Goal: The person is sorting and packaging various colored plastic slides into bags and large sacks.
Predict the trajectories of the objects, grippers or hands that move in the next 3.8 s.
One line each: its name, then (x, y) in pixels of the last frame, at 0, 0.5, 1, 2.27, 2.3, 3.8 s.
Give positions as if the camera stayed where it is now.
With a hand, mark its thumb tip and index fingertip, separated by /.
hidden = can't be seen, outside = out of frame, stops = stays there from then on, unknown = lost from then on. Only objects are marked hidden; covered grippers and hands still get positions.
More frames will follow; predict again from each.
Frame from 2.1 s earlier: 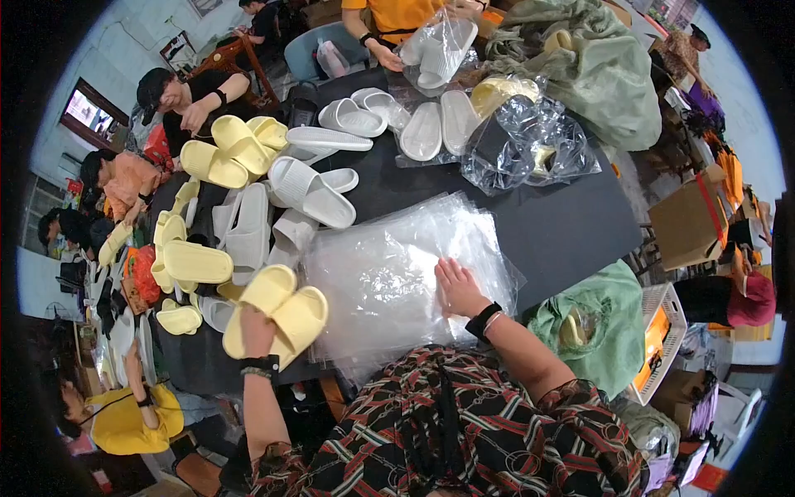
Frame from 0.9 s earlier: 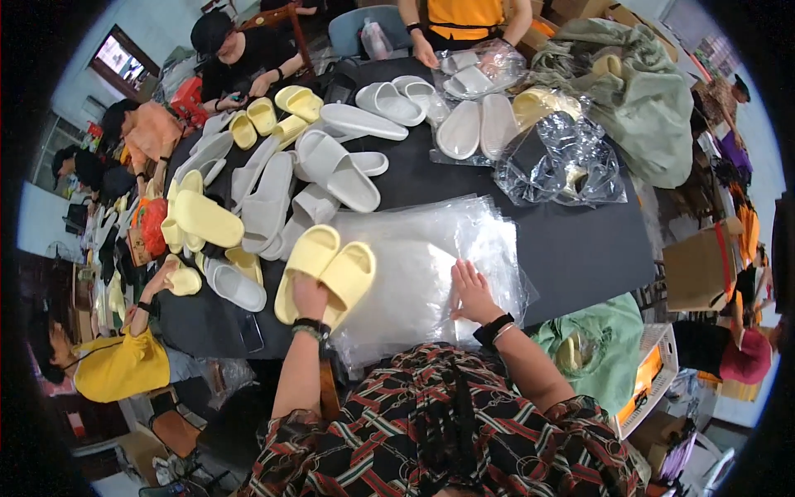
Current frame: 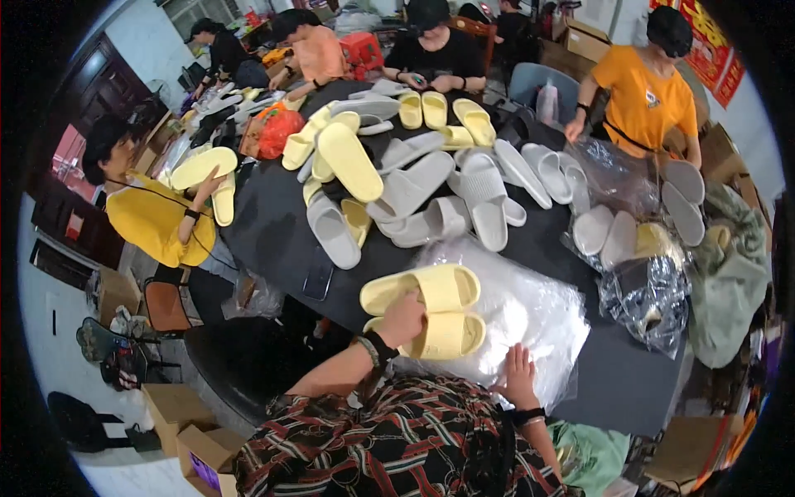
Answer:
pair of yellow slides: (425, 311) (316, 115) (297, 157) hidden hidden hidden
left hand: (420, 314)/(422, 313) (306, 136)/(298, 128) (423, 287)/(426, 262) (445, 358)/(468, 341) (445, 358)/(468, 341) (452, 322)/(448, 316)

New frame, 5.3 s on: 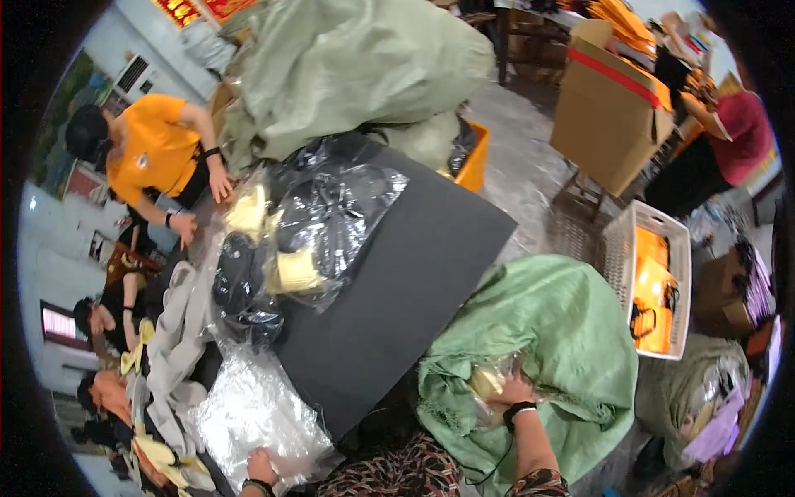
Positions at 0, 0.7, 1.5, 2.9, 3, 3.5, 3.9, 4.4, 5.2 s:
gray slide: hidden hidden hidden (521, 391) (531, 395) outside (117, 300) (223, 397) hidden
gray slide: hidden hidden hidden (480, 409) (483, 407) (346, 468) (120, 329) (197, 358) hidden
clear plastic bag: hidden hidden hidden (505, 400) (510, 401) outside (125, 325) (214, 379) hidden
bagged yellow slides: (492, 383) (477, 383) (487, 383) (552, 396) (563, 402) (527, 494) (278, 343) (234, 281) (250, 299)
bagged pink slides: hidden (525, 401) hidden hidden hidden hidden hidden (350, 280) (322, 311)
left hand: (280, 472)/(264, 455) (280, 476)/(262, 457) (285, 469)/(269, 456) (282, 474)/(268, 456) (283, 474)/(269, 456) (281, 470)/(268, 456) (283, 468)/(270, 451) (282, 470)/(273, 455) (346, 469)/(348, 456)
right hand: (486, 401)/(508, 376) (464, 421)/(478, 383) (480, 420)/(492, 398) (524, 436)/(551, 418) (531, 437)/(560, 420) outside/(607, 479) (247, 342)/(256, 296) (226, 337)/(233, 266) (542, 368)/(564, 375)

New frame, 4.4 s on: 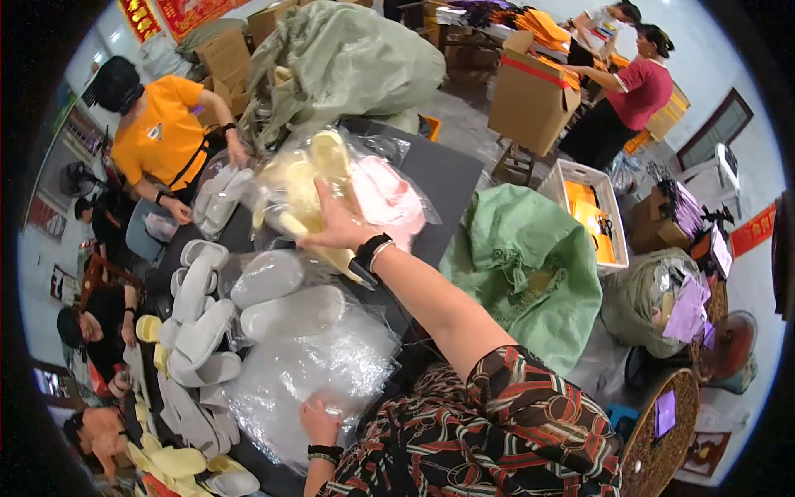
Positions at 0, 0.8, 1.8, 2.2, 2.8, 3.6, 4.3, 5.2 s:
green woven sack: (524, 273) (510, 277) (527, 251) (525, 226) (524, 216) (513, 221) (505, 240) (509, 221)
bagged yellow slides: (308, 199) (332, 203) stops
bagged pink slides: (388, 199) (379, 217) stops
left hand: (335, 421)/(323, 405) (416, 355)/(414, 341) (490, 230)/(488, 231) (469, 215)/(464, 210) (490, 232)/(474, 245) (489, 263)/(480, 274) (480, 307)/(478, 311) (485, 277)/(480, 288)
right hand: (303, 244)/(317, 180) (518, 272)/(535, 278) (547, 208)/(544, 211) (544, 208)/(554, 198) (462, 242)/(460, 243) (455, 225)/(454, 223) (448, 257)/(446, 253) (460, 292)/(457, 286)

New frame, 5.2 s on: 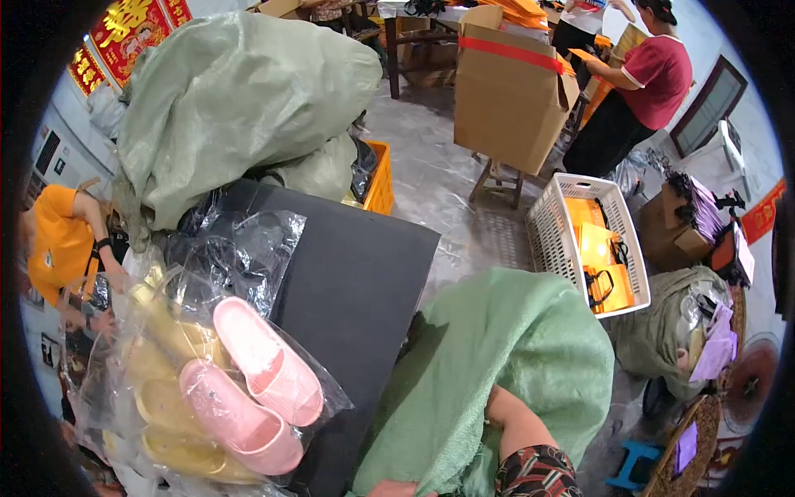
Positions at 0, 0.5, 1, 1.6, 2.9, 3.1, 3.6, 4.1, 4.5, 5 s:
green woven sack: (491, 373) (489, 370) (510, 377) (482, 427) (477, 440) stops
bagged white slides: hidden hidden (446, 434) (450, 421) (166, 379) (164, 371) (147, 376) stops
left hand: outside (425, 493)/outside (385, 449)/(384, 440) (336, 455)/(317, 423) outside outside outside outside outside outside
right hand: (435, 392)/(432, 382) (441, 392)/(438, 382) (448, 390)/(446, 376) (494, 430)/(487, 401) (194, 331)/(227, 301) (187, 300)/(216, 293) (284, 414)/(288, 404) (292, 366)/(300, 309) (227, 491)/(233, 472) (233, 489)/(214, 458)

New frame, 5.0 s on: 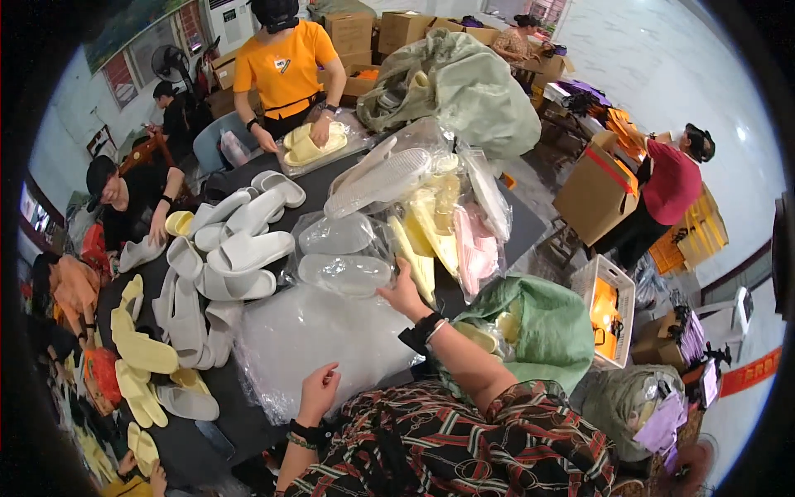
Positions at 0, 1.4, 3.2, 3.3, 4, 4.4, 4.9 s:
gray slide: (345, 273) (300, 328) (314, 338) (315, 337) (299, 340) stops
clear plastic bag: (343, 253) (378, 144) (299, 351) (300, 349) (296, 351) (312, 347) (313, 348)
left hand: (340, 375)/(337, 364) (276, 339)/(250, 345) (278, 335)/(259, 315) (283, 337)/(270, 317) (307, 325)/(281, 301) (355, 378)/(338, 339) (359, 384)/(345, 349)
right hand: (379, 287)/(399, 255) (397, 237)/(415, 167) (342, 356)/(325, 346) (341, 358)/(323, 347) (370, 350)/(369, 348) (367, 301)/(364, 296) (345, 292)/(347, 294)

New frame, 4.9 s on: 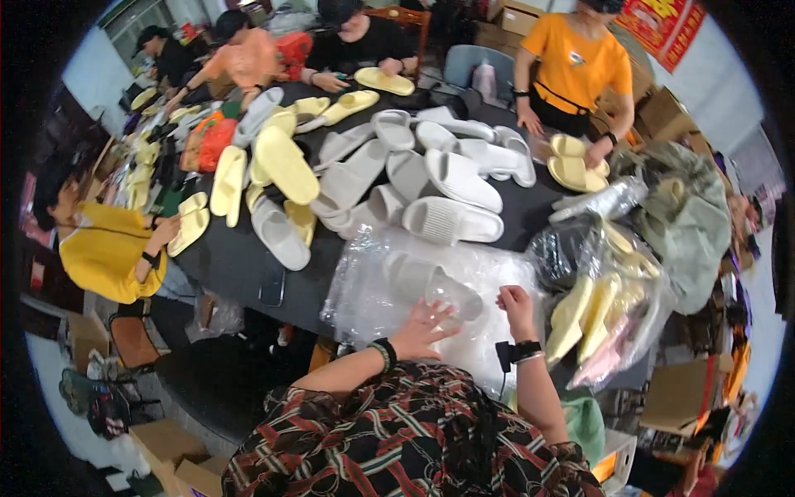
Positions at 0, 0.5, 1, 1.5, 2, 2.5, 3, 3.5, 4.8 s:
gray slide: (435, 287) (435, 287) (435, 287) (435, 287) (440, 291) (435, 209) (347, 52) (383, 135) (383, 135)
left hand: (439, 362)/(461, 330) (377, 242)/(348, 219) (362, 243)/(360, 248) (346, 260)/(348, 253) (412, 302)/(444, 279) (388, 219)/(396, 204) (342, 95)/(323, 78) (348, 187)/(343, 169) (415, 339)/(423, 301)
right hand: (503, 289)/(501, 291) (501, 299)/(508, 295) (513, 279)/(512, 281) (458, 355)/(471, 322) (458, 354)/(472, 326) (458, 354)/(471, 325) (458, 353)/(469, 325) (459, 353)/(470, 325) (580, 352)/(619, 348)

